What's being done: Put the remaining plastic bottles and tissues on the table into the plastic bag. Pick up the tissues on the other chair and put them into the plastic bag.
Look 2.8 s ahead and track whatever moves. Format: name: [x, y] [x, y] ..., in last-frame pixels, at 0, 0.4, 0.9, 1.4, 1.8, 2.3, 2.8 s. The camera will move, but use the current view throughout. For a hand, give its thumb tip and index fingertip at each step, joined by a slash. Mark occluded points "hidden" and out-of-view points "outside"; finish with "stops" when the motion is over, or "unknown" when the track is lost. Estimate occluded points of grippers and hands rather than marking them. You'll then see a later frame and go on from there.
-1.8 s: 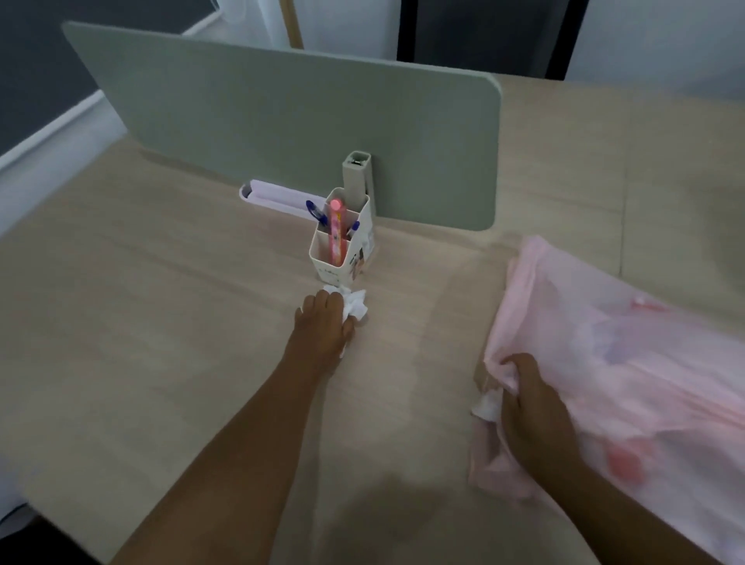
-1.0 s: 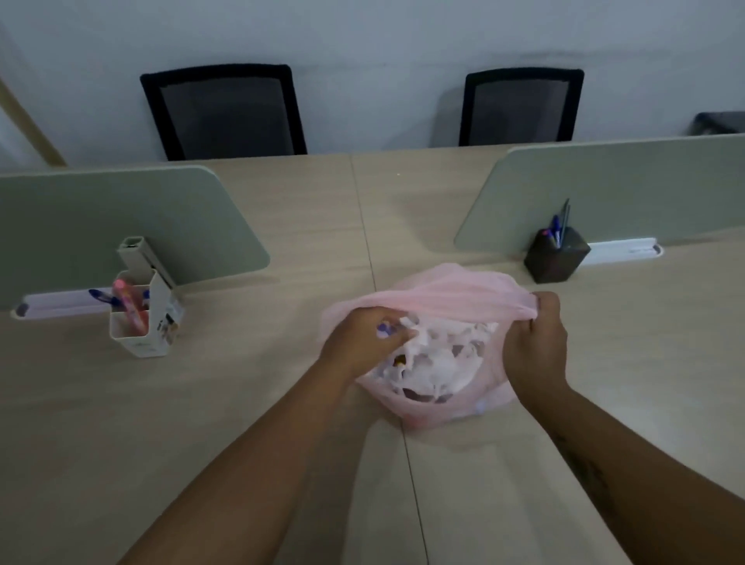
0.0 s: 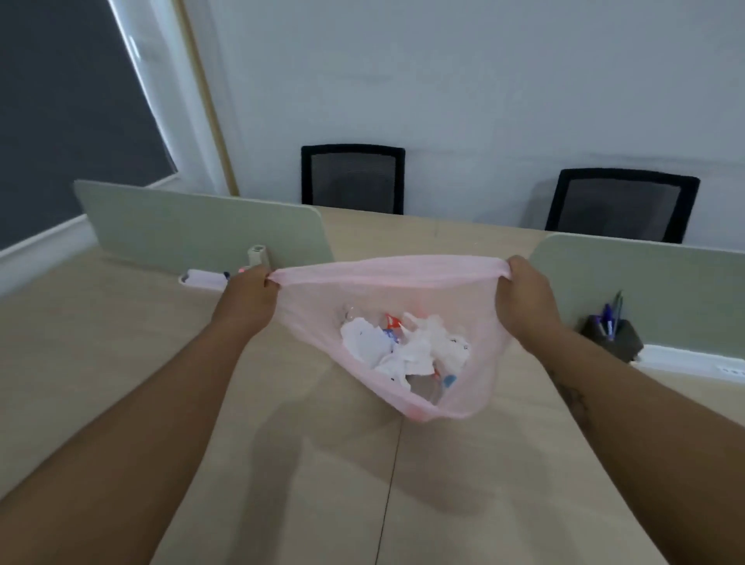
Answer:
pink plastic bag: [402, 332] [377, 405] [375, 411] [324, 424] [239, 434] [174, 429] [170, 433]
left hand: [272, 279]/[270, 285] [242, 525]/[192, 508] outside outside outside outside outside
right hand: [512, 275]/[504, 283] [404, 364]/[394, 365] [320, 488]/[313, 457] [252, 527]/[271, 537] [183, 509]/[199, 511] [167, 494]/[183, 490] [157, 491]/[168, 497]

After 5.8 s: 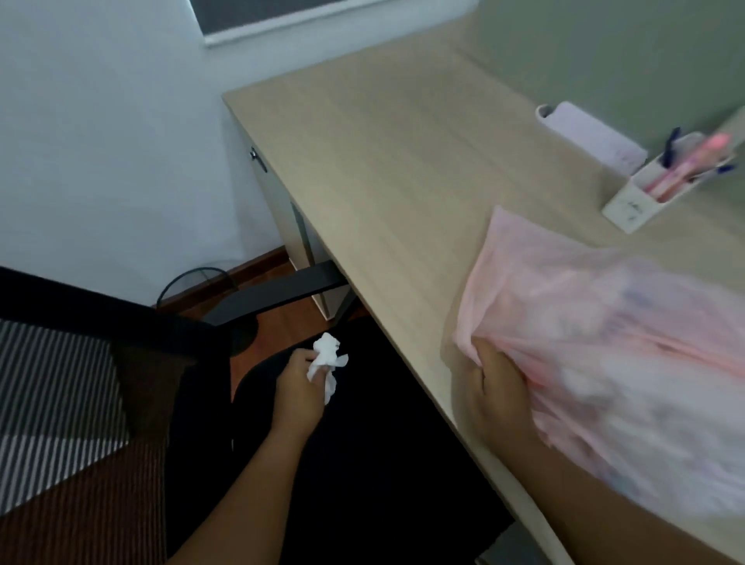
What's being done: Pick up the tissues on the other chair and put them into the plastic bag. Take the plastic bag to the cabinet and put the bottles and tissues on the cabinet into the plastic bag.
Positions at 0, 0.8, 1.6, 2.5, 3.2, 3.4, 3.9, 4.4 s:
pink plastic bag: [611, 355] outside outside outside outside outside outside outside
bunch of white tissue scraps: [326, 359] outside hidden hidden hidden hidden hidden hidden
black mesh office chair: [221, 437] [221, 437] [213, 514] [310, 526] [439, 519] [448, 442] stops
left hand: [324, 362]/[324, 359] [729, 351]/[738, 341] outside outside [441, 427]/[285, 380] [616, 335]/[521, 214] [591, 351]/[591, 360] outside
right hand: [474, 359]/[466, 348] outside outside/[736, 349] outside outside outside outside unknown

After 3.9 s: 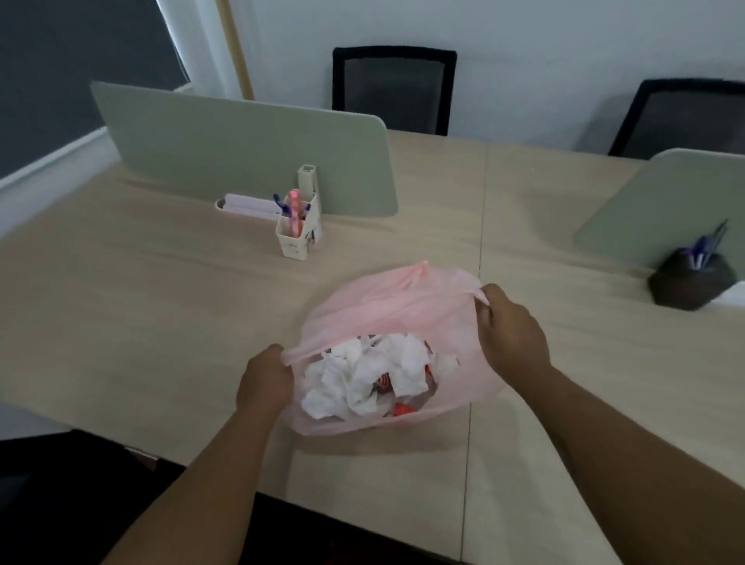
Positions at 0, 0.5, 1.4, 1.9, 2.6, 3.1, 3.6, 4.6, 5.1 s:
pink plastic bag: [390, 347] [323, 180] hidden hidden hidden hidden hidden hidden hidden
left hand: [278, 362]/[281, 368] [83, 42]/[81, 65] unknown
right hand: [480, 297]/[482, 307] [506, 38]/[507, 63] unknown

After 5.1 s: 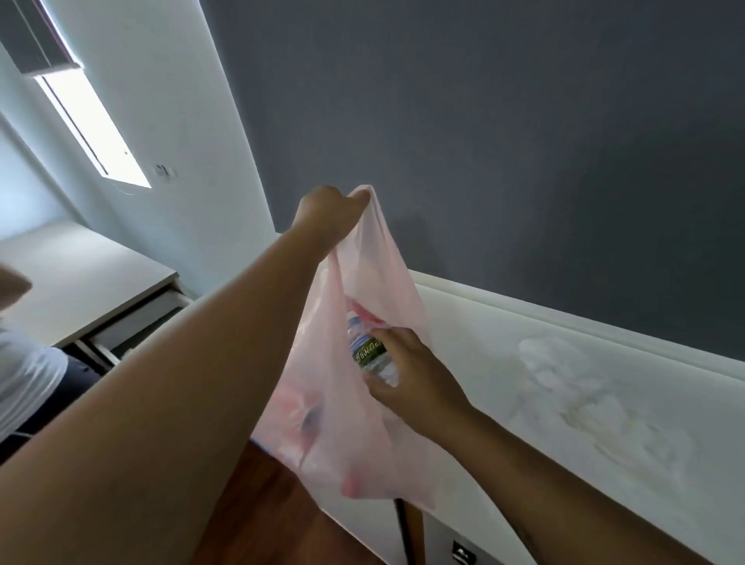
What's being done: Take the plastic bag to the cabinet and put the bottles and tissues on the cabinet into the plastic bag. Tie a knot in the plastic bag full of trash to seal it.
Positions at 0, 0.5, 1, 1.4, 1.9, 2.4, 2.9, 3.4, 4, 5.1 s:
pink plastic bag: [343, 384] [375, 385] [383, 381] [340, 379] [320, 378] [365, 329] [429, 299] [534, 329] [556, 314] [536, 300]
plastic bottle with pink label: [363, 315] [410, 358] [408, 340] hidden hidden hidden hidden hidden hidden hidden
clear bottle with green label: [372, 353] [396, 372] [409, 375] hidden hidden hidden [472, 327] [581, 324] hidden hidden
large crumpled white tissue: [594, 408] [594, 408] [574, 380] [393, 342] [373, 312] [421, 304] [489, 266] [603, 293] [632, 294] hidden
left hand: [364, 187]/[347, 217] [408, 191]/[391, 228] [418, 191]/[401, 231] [348, 200]/[344, 229] [330, 181]/[333, 211] [381, 131]/[381, 159] [450, 131]/[423, 148] [370, 263]/[375, 264] [534, 139]/[523, 144] [416, 185]/[433, 187]
right hand: [364, 372]/[368, 325] [490, 383]/[522, 338] [551, 399]/[558, 384] [363, 366]/[365, 346] [305, 338]/[304, 310] [402, 326]/[430, 276] [522, 304]/[533, 310] [655, 251]/[628, 256] [692, 235]/[669, 246] outside/[715, 229]

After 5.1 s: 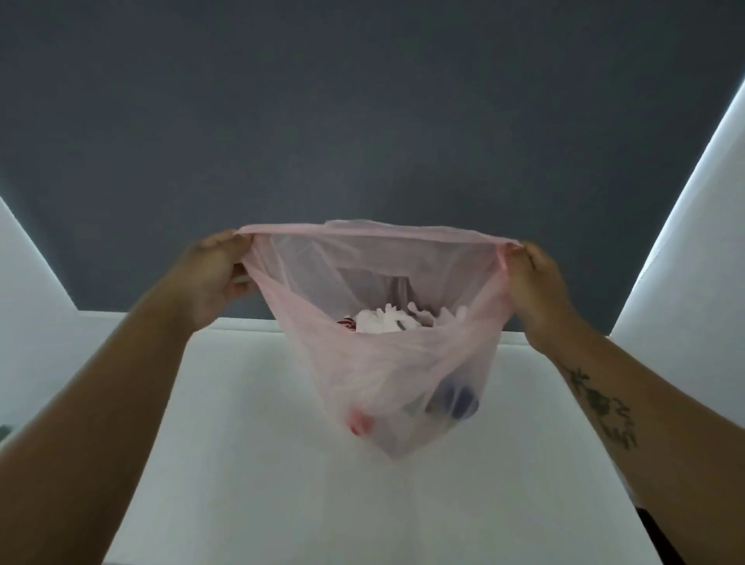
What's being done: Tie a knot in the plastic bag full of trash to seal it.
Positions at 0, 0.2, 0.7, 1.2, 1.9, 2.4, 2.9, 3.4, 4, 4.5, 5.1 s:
pink plastic bag: [390, 332] [376, 343] [359, 325] [359, 328] [371, 344] [371, 353] [371, 345] [371, 354] [376, 355] [377, 359] [382, 367]
left hand: [250, 239]/[269, 240] [255, 250]/[277, 250] [260, 270]/[259, 279] [288, 258]/[312, 246] [300, 257]/[320, 251] [321, 269]/[326, 264] [303, 258]/[325, 271] [315, 270]/[331, 259] [324, 258]/[333, 261] [346, 275]/[359, 266] [357, 275]/[373, 277]
right hand: [510, 241]/[495, 248] [478, 230]/[465, 241] [505, 244]/[495, 245] [485, 241]/[480, 248] [468, 255]/[441, 260] [461, 250]/[442, 261] [463, 252]/[450, 257] [457, 258]/[439, 266] [453, 260]/[439, 267] [439, 263]/[424, 269] [428, 281]/[415, 282]

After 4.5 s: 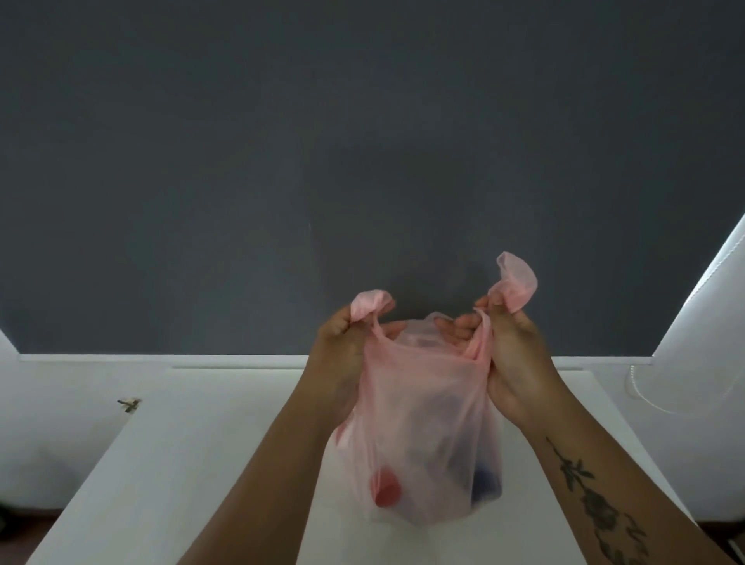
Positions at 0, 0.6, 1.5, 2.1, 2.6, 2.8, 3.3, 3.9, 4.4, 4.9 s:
pink plastic bag: [421, 419] [429, 430] [431, 434] [427, 443] [430, 441] [428, 441] [425, 439] [416, 440] [412, 446] [412, 433]
left hand: [373, 311]/[387, 298] [387, 311]/[407, 312] [394, 313]/[418, 327] [424, 319]/[445, 338] [425, 313]/[428, 326] [398, 306]/[411, 324] [396, 302]/[402, 330] [432, 343]/[412, 320] [401, 330]/[419, 342] [390, 318]/[396, 333]
right hand: [489, 292]/[472, 301] [477, 316]/[458, 315] [477, 326]/[475, 327] [450, 328]/[444, 330] [441, 324]/[439, 314] [476, 309]/[457, 314] [441, 352]/[426, 359] [433, 351]/[431, 351] [426, 359]/[421, 348] [456, 321]/[442, 326]

